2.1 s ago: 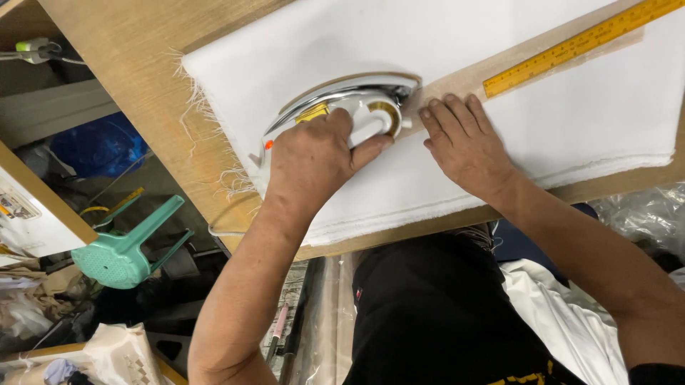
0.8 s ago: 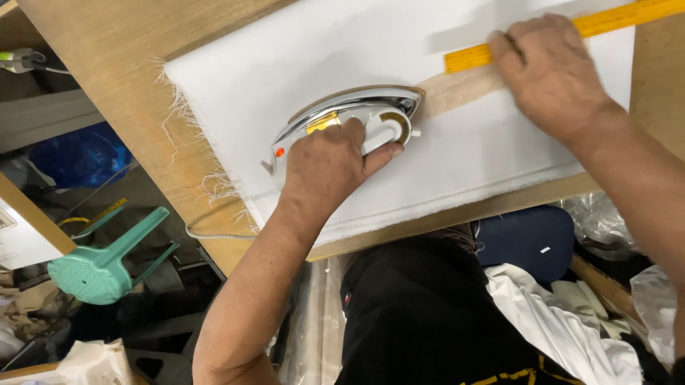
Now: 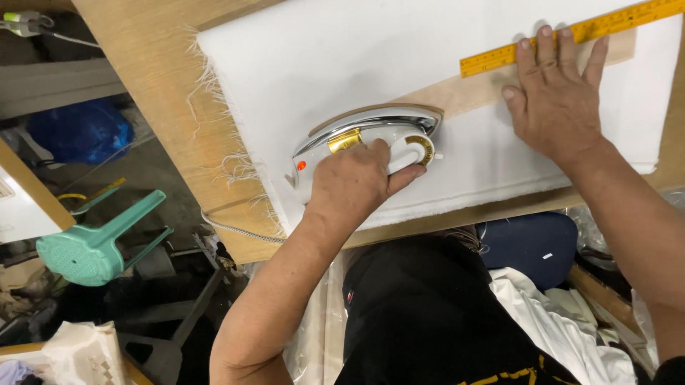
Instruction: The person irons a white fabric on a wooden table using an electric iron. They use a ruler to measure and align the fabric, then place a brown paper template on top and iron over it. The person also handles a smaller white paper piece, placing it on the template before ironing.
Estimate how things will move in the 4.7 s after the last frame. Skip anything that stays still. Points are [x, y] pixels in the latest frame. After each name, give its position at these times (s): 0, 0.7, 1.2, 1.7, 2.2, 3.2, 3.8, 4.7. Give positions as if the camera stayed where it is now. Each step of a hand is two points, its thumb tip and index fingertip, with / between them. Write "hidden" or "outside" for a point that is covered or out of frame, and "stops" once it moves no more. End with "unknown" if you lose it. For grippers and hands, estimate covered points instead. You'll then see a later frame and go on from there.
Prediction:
chrome and white electric iron: [364, 144] [292, 181] [314, 122] [320, 122] [318, 140] [227, 195] [110, 45] outside
yellow ruler: [578, 34] [517, 62] [530, 56] [513, 59] [530, 59] [412, 98] [424, 94] [419, 96]
left hand: [420, 171]/[369, 168] [341, 192]/[301, 192] [365, 146]/[318, 135] [376, 146]/[328, 137] [371, 163]/[324, 150] [285, 212]/[243, 207] [120, 89]/[69, 49] outside
right hand: [504, 86]/[521, 39] [460, 107]/[470, 61] [455, 103]/[468, 64] [456, 108]/[467, 63] [459, 109]/[469, 63] [356, 142]/[362, 103] [359, 146]/[364, 106] [362, 144]/[364, 111]

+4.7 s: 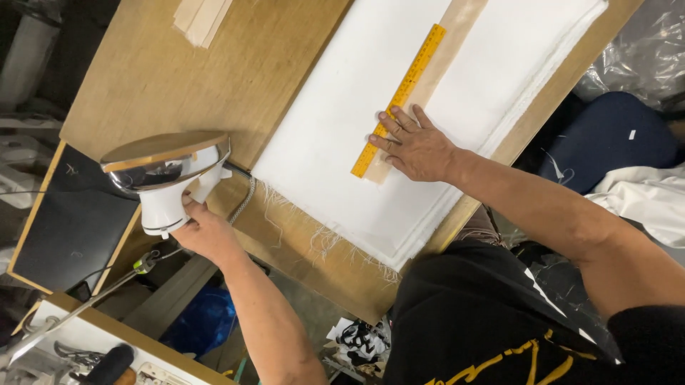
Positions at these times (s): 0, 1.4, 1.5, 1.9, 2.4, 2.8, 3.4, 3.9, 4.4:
yellow ruler: [398, 101] [491, 84] [495, 90] stops
long beige fabric strip: [430, 79] [430, 62] [427, 63] [418, 77] [425, 80] [415, 65] [394, 71] [376, 93] [376, 93]
left hand: [182, 198]/[183, 194] [377, 163]/[358, 156] [376, 164]/[360, 155] [374, 166]/[365, 160] [378, 169]/[370, 164] [355, 152]/[354, 145] [361, 168]/[342, 149] [273, 207]/[243, 219] [183, 199]/[176, 192]
right hand: [387, 160]/[372, 140] [481, 127]/[470, 115] [490, 78]/[481, 72] [472, 8]/[463, 5] [470, 17]/[466, 1] outside/[469, 0] [482, 5]/outside [401, 132]/[381, 109] [390, 142]/[375, 116]

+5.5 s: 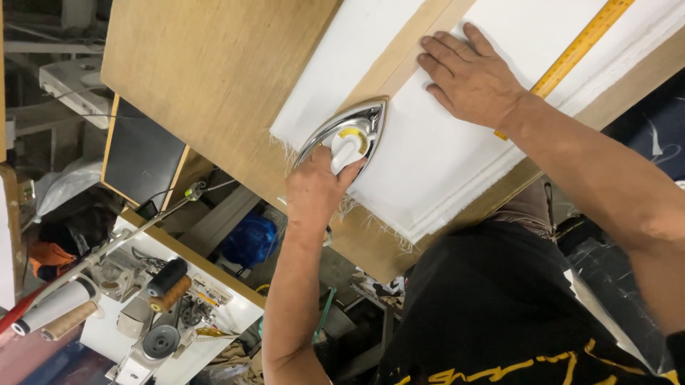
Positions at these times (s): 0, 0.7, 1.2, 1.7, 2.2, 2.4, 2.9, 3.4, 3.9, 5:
chrome and white electric iron: [340, 144] [355, 124] [373, 101] [399, 70] [441, 18] outside outside outside outside outside
yellow ruler: [567, 60] [567, 60] [567, 60] [567, 60] [567, 60] [567, 60] [567, 60] [567, 60] [579, 40] outside
left hand: [363, 162]/[325, 160] [376, 143]/[334, 142] [393, 126]/[349, 129] [416, 108]/[370, 108] [452, 66]/[398, 70] [468, 46]/[411, 53] outside/[442, 6] outside outside outside
right hand: [426, 85]/[421, 55] [462, 3]/[462, 3] outside outside outside outside outside outside [624, 10]/outside outside

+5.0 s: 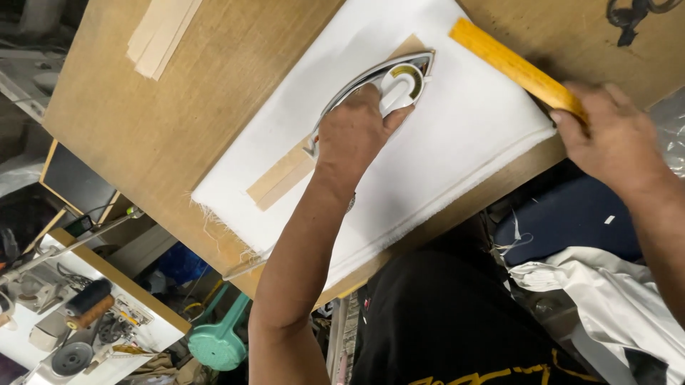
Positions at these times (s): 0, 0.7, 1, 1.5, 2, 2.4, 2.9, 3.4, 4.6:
chrome and white electric iron: [380, 94] [293, 182] [287, 187] [288, 188] [285, 190] [281, 194] [265, 212] [254, 223] [253, 204]
yellow ruler: [535, 80] [429, 70] [415, 78] [411, 80] [407, 75] [402, 78] [388, 102] [362, 116] [375, 103]
left hand: [412, 110]/[368, 108] [309, 200]/[280, 201] [304, 205]/[274, 210] [305, 205]/[274, 208] [302, 206]/[273, 211] [300, 207]/[271, 213] [286, 225]/[256, 232] [274, 236]/[244, 240] [280, 220]/[247, 218]
right hand: [560, 117]/[570, 84] [455, 65]/[416, 49] [410, 111]/[400, 73] [405, 119]/[400, 84] [402, 109]/[396, 74] [403, 109]/[399, 74] [381, 138]/[373, 102] [355, 150]/[347, 116] [370, 127]/[370, 94]

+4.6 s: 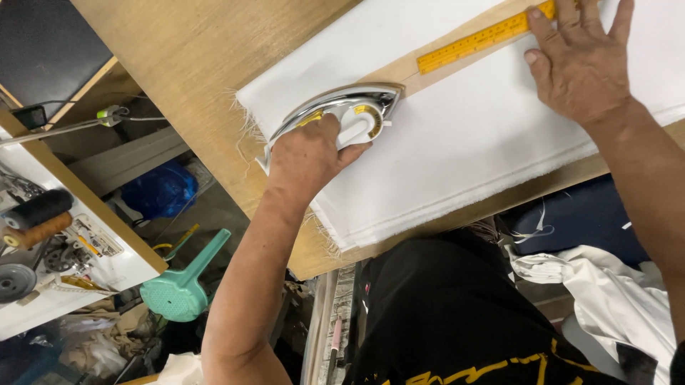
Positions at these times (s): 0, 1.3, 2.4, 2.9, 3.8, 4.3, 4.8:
chrome and white electric iron: [334, 121] [290, 147] [180, 84] [136, 55] [149, 64] stops
yellow ruler: [530, 24] [458, 64] [413, 86] [409, 88] [390, 104] [392, 117] [377, 142]
long beige fabric strip: [449, 45] [449, 45] [449, 45] [449, 45] [449, 45] [449, 45] [427, 55]
left hand: [369, 147]/[323, 137] [319, 167]/[278, 157] [151, 111]/[129, 113] [146, 95]/[144, 84] [336, 166]/[312, 137] [334, 187]/[311, 158] [333, 161]/[306, 138]
right hand: [530, 49]/[535, 7] [456, 89]/[461, 47] [403, 121]/[402, 85] [398, 125]/[399, 87] [372, 143]/[373, 105] [427, 121]/[443, 76] outside/[603, 6]

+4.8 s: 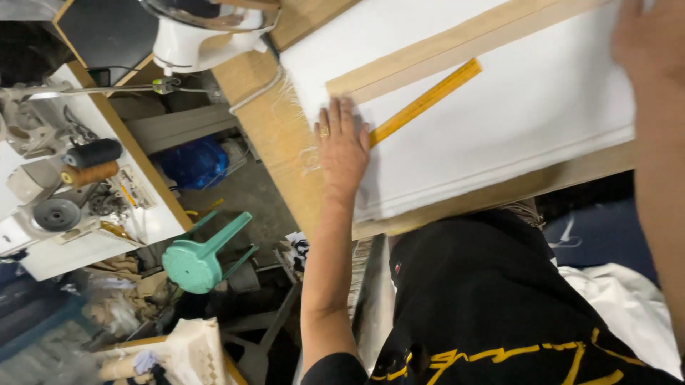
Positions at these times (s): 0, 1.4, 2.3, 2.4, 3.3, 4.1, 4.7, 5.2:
yellow ruler: [412, 110] [412, 110] [412, 110] [412, 110] [477, 103] outside stops
long beige fabric strip: [471, 41] outside outside outside stops
left hand: [367, 126]/[344, 100] outside outside [470, 14]/outside [475, 110]/[463, 101] outside outside [582, 115]/[571, 106]

